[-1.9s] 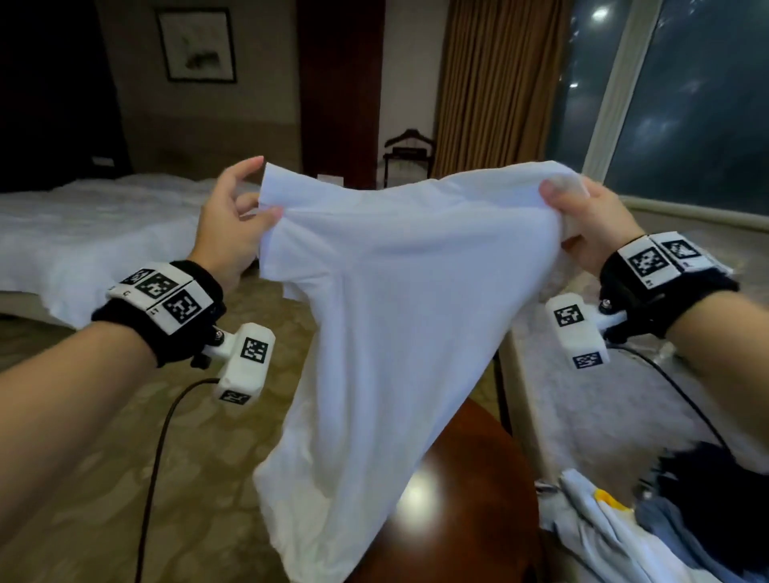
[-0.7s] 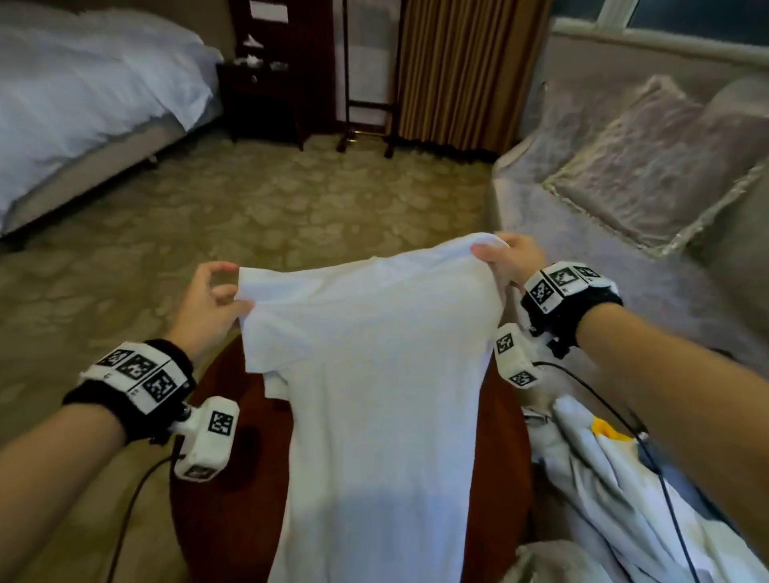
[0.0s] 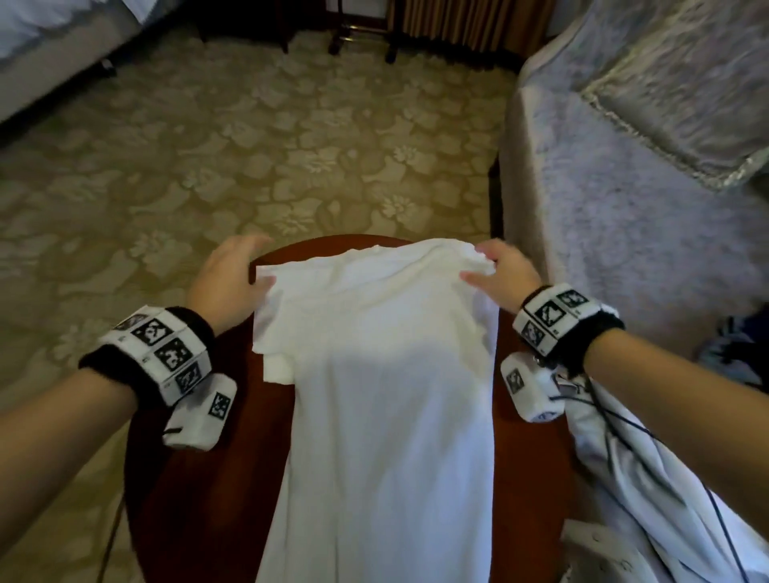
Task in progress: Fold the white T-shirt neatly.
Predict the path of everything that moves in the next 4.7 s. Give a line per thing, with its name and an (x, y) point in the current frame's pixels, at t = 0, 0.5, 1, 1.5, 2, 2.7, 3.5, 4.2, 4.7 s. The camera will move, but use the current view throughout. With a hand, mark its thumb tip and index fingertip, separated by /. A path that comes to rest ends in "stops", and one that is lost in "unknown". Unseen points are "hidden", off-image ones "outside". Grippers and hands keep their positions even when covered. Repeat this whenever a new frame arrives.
plain white T-shirt: (387, 415) (381, 448) (378, 435) (367, 506) outside (352, 535) outside outside outside
left hand: (273, 274)/(270, 242) (318, 383)/(324, 325) (303, 369)/(313, 316) outside/(278, 517) outside outside/(254, 538) outside outside outside
right hand: (458, 271)/(477, 246) (422, 387)/(427, 316) (423, 355)/(433, 296) (411, 485)/(436, 455) outside (391, 540)/(391, 542) (440, 465)/(435, 457) (368, 535)/(363, 535) (343, 562)/(337, 546)

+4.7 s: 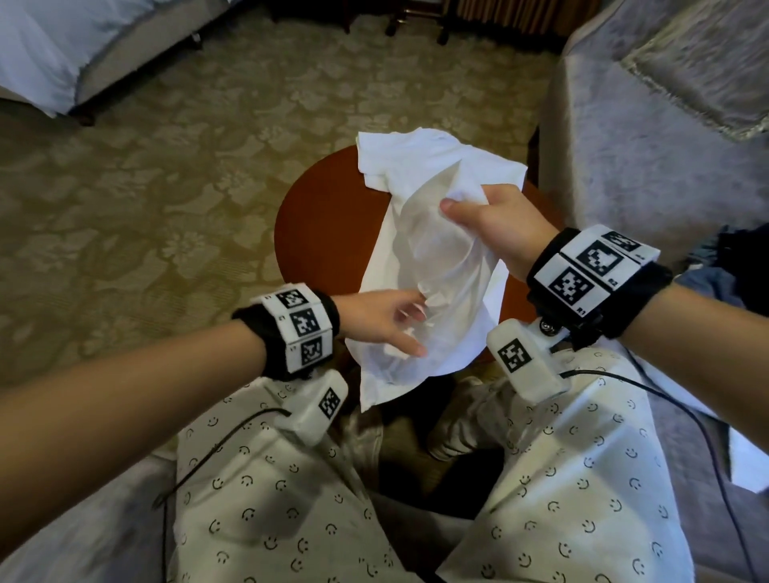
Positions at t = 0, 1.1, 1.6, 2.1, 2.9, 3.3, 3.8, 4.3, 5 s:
plain white T-shirt: (433, 264) (433, 267) (443, 269) (444, 272) (463, 276) (470, 282) (464, 281) (458, 265) (454, 271)
left hand: (429, 356)/(430, 314) (396, 303)/(378, 293) (380, 322)/(376, 314) (373, 379)/(371, 370) (391, 373)/(391, 378) (435, 360)/(434, 365) (399, 407)/(380, 406) (413, 267)/(387, 283) (392, 213)/(379, 226)
right hand: (439, 199)/(433, 206) (470, 301)/(479, 302) (504, 307)/(500, 315) (473, 409)/(468, 384) (553, 374)/(560, 393) (578, 406)/(586, 402) (523, 387)/(530, 382) (515, 273)/(542, 289) (522, 229)/(536, 238)

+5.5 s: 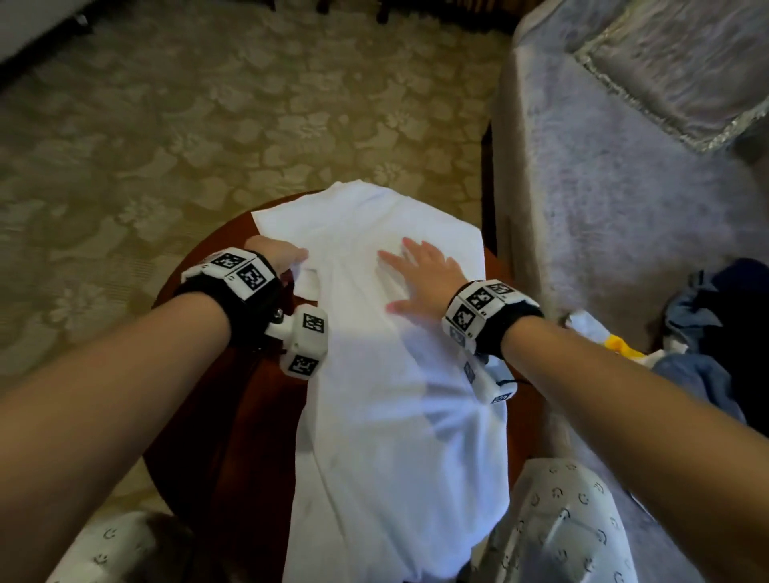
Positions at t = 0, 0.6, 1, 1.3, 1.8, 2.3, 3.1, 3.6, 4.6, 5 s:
plain white T-shirt: (396, 373) (364, 383) (378, 378) (377, 377) (378, 362) (375, 332) (376, 420) (376, 418) (375, 361) (380, 373)
left hand: (308, 251)/(295, 266) (244, 284)/(231, 278) (348, 256)/(346, 251) (321, 230)/(299, 225) (324, 222)/(313, 216) (324, 192)/(311, 172) (306, 334)/(310, 333) (307, 292)/(317, 249) (297, 233)/(301, 218) (296, 332)/(317, 314)
right hand: (384, 307)/(380, 251) (340, 314)/(342, 264) (406, 251)/(413, 247) (429, 243)/(442, 240) (416, 207)/(425, 225) (446, 196)/(440, 178) (431, 324)/(455, 315) (413, 280)/(424, 250) (447, 231)/(446, 232) (459, 315)/(439, 313)

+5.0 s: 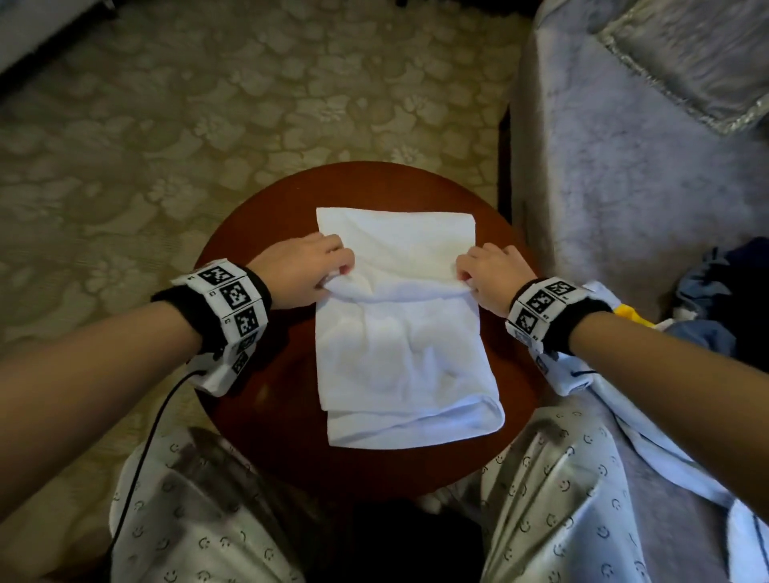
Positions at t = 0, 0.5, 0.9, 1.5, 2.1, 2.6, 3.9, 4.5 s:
plain white T-shirt: (402, 327) (401, 327) (401, 323) (402, 299) (414, 333) (412, 339) (395, 344) (397, 358)
left hand: (327, 285)/(346, 271) (375, 271)/(374, 225) (375, 270)/(369, 225) (342, 213)/(338, 196) (340, 331)/(348, 314) (400, 326)/(401, 280) (326, 309)/(310, 343) (368, 324)/(353, 324)
right hand: (477, 276)/(457, 275) (398, 288)/(390, 242) (413, 257)/(418, 205) (453, 223)/(450, 206) (467, 328)/(455, 294) (414, 340)/(419, 277) (427, 319)/(446, 293) (404, 331)/(440, 355)

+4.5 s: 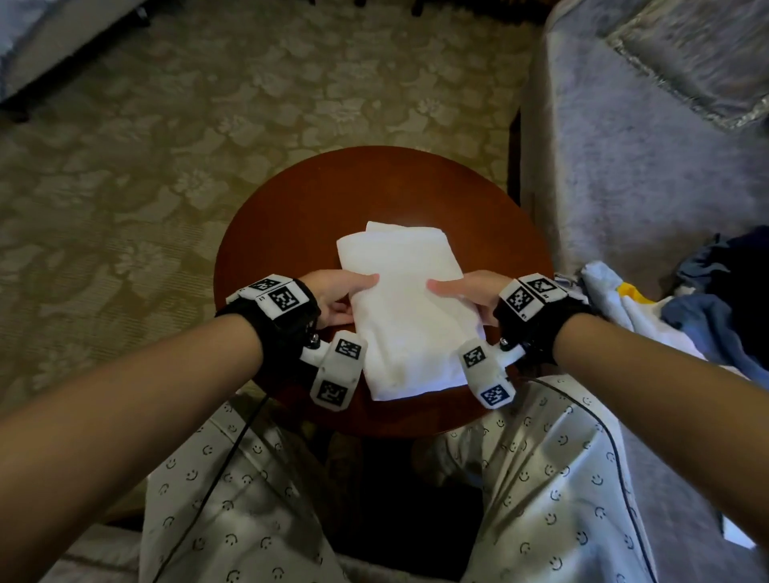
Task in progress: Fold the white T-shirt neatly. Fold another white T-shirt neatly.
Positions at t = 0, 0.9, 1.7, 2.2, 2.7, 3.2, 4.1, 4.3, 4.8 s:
plain white T-shirt: (408, 310) (119, 289) outside outside outside hidden hidden hidden hidden
white T-shirt with small print: hidden hidden hidden hidden hidden (764, 462) (764, 462) (760, 455) outside
left hand: (383, 282)/(368, 286) (107, 256)/(122, 244) outside outside outside (507, 166)/(483, 153) (764, 345)/(747, 336) (755, 351)/(745, 348) outside
right hand: (415, 291)/(449, 317) (201, 226)/(189, 245) outside outside (105, 284)/(108, 304) (599, 209)/(597, 224) (754, 467)/outside outside outside

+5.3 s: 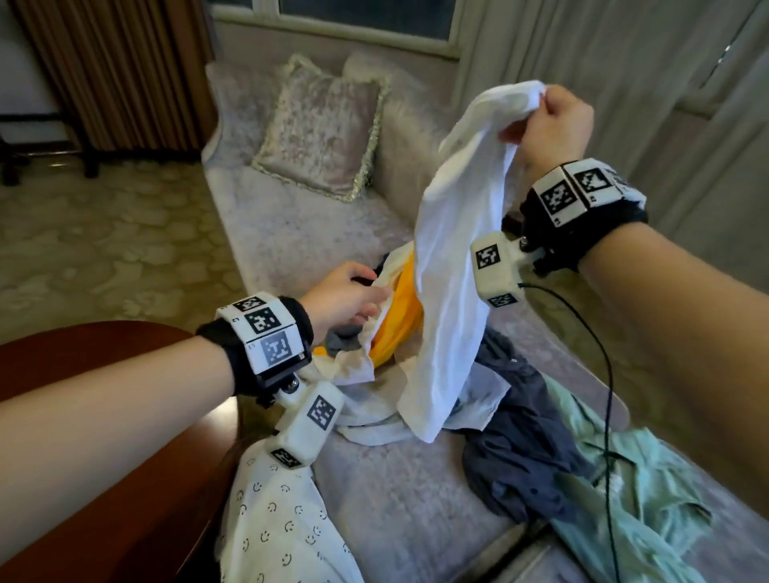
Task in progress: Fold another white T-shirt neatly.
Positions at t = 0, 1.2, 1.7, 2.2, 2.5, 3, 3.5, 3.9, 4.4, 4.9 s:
white T-shirt with small print: (451, 258) (352, 266) (385, 275) (373, 383) (379, 387) (379, 354) (299, 374) (168, 357) (15, 421) outside
left hand: (392, 287)/(377, 274) (228, 186)/(232, 182) (200, 180)/(210, 182) (251, 260)/(258, 263) (286, 270)/(296, 272) (366, 281)/(366, 275) (277, 280)/(298, 276) (113, 233)/(130, 234) outside outside
right hand: (532, 116)/(509, 107) (441, 232)/(433, 242) (437, 195)/(434, 215) (455, 339)/(479, 348) (470, 395)/(484, 392) (411, 272)/(402, 281) (301, 274)/(277, 273) (227, 338)/(226, 291) (171, 300)/(171, 311) (76, 187)/(58, 194)

